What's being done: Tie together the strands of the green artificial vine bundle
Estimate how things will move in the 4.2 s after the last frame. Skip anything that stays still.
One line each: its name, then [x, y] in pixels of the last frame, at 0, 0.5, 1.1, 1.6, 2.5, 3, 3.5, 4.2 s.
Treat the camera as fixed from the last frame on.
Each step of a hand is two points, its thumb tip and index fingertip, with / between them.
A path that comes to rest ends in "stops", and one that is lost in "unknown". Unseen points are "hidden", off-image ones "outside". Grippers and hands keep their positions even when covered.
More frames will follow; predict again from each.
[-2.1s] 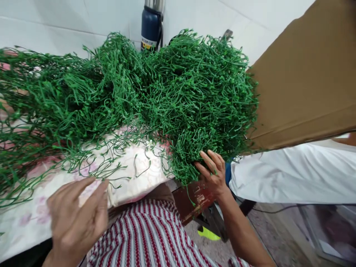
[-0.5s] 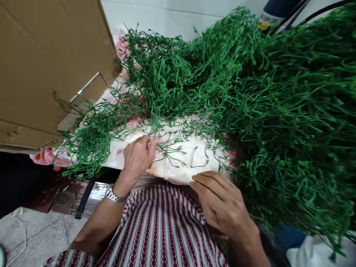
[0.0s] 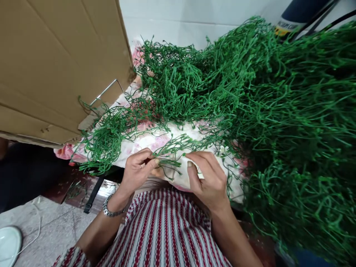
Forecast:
small bunch of green artificial vine strands: [169, 157] [164, 152] [180, 162] [175, 172] [184, 164] [191, 175] [184, 179] [182, 175]
left hand: [158, 159]/[151, 167] [148, 152]/[148, 142] [171, 158]/[177, 158] [171, 160]/[179, 165] [157, 149]/[163, 136] [188, 175]/[192, 178] [179, 171]/[180, 174] [180, 177]/[177, 185]
right hand: [191, 164]/[186, 154] [188, 154]/[187, 152] [191, 159]/[184, 156] [187, 168]/[179, 160] [210, 171]/[204, 170] [199, 173]/[196, 168] [208, 182]/[205, 168] [189, 176]/[187, 175]

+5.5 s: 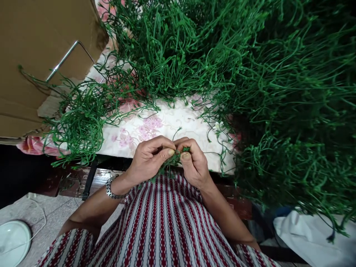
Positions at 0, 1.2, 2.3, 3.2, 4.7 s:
small bunch of green artificial vine strands: [173, 159] [174, 178] [159, 160] [167, 155] [160, 170]
left hand: [173, 150]/[173, 151] [170, 170]/[155, 178] [167, 134]/[162, 142] [168, 154]/[168, 148] [165, 166]/[149, 171]
right hand: [183, 154]/[177, 152] [181, 179]/[187, 184] [219, 149]/[233, 129] [172, 156]/[172, 153] [168, 170]/[177, 176]

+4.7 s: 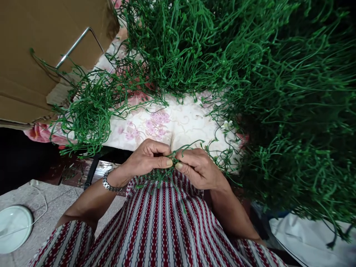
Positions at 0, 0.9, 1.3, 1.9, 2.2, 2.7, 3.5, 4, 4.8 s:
small bunch of green artificial vine strands: [170, 165] [172, 164] [173, 172] [168, 165] [173, 161] [173, 165] [176, 167] [155, 188] [176, 159]
left hand: [175, 161]/[158, 166] [174, 160]/[162, 166] [175, 172]/[162, 174] [171, 160]/[160, 166] [175, 153]/[167, 162] [181, 158]/[174, 164] [177, 166]/[168, 173] [154, 193]/[139, 193] [186, 146]/[181, 152]
right hand: [177, 166]/[186, 172] [179, 166]/[178, 165] [179, 172]/[184, 178] [191, 149]/[188, 155] [187, 154]/[179, 150] [191, 154]/[194, 165] [179, 171]/[180, 174] [259, 235]/[257, 242] [181, 155]/[184, 128]

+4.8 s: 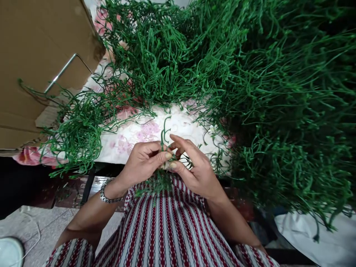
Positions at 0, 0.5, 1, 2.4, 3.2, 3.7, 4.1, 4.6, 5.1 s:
small bunch of green artificial vine strands: [164, 168] [166, 169] [169, 166] [158, 164] [166, 162] [171, 163] [170, 161] [171, 169] [173, 167]
left hand: [171, 154]/[168, 160] [173, 154]/[164, 162] [169, 142]/[163, 150] [162, 129]/[158, 138] [155, 145]/[164, 138] [171, 159]/[168, 152] [167, 160]/[163, 163] [169, 162]/[169, 166] [166, 169]/[164, 177]
right hand: [168, 163]/[168, 138] [172, 162]/[172, 168] [191, 164]/[189, 167] [211, 159]/[211, 144] [174, 153]/[174, 146] [173, 155]/[168, 152] [169, 160]/[168, 152] [172, 162]/[169, 162] [179, 169]/[177, 174]

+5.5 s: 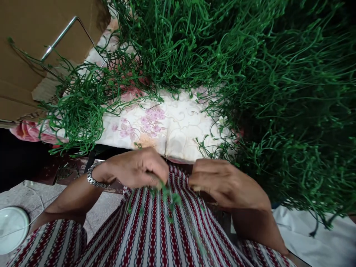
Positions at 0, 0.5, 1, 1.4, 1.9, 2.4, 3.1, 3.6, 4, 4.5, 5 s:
small bunch of green artificial vine strands: [167, 193] [183, 158] [172, 161] [172, 163] [155, 154] [177, 153] [170, 162] [167, 165] [170, 155] [171, 163] [177, 159]
left hand: [169, 185]/[161, 193] [182, 155]/[182, 157] [179, 150]/[173, 153] [179, 152]/[172, 154] [170, 132]/[165, 137] [185, 142]/[183, 143] [173, 140]/[169, 146] [173, 144]/[167, 152] [177, 141]/[172, 147] [179, 145]/[176, 149] [185, 136]/[181, 140]
right hand: [195, 183]/[190, 191] [182, 161]/[176, 158] [173, 166]/[174, 173] [177, 169]/[176, 175] [216, 155]/[209, 148] [174, 154]/[177, 156] [172, 172]/[184, 177] [174, 180]/[184, 183] [175, 161]/[176, 162] [178, 174]/[178, 177] [185, 169]/[184, 175]

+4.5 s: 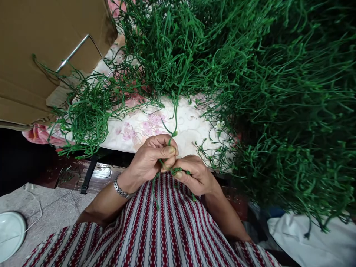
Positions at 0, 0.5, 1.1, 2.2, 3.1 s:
small bunch of green artificial vine strands: [171, 165] [176, 160] [172, 147] [181, 152] [165, 148]
left hand: [178, 147]/[175, 151] [183, 139]/[179, 142] [186, 132]/[182, 139] [187, 145]/[187, 145] [176, 130]/[172, 134]
right hand: [177, 175]/[178, 179] [183, 170]/[183, 176] [238, 147]/[236, 140] [186, 155]/[184, 158] [205, 150]/[201, 155]

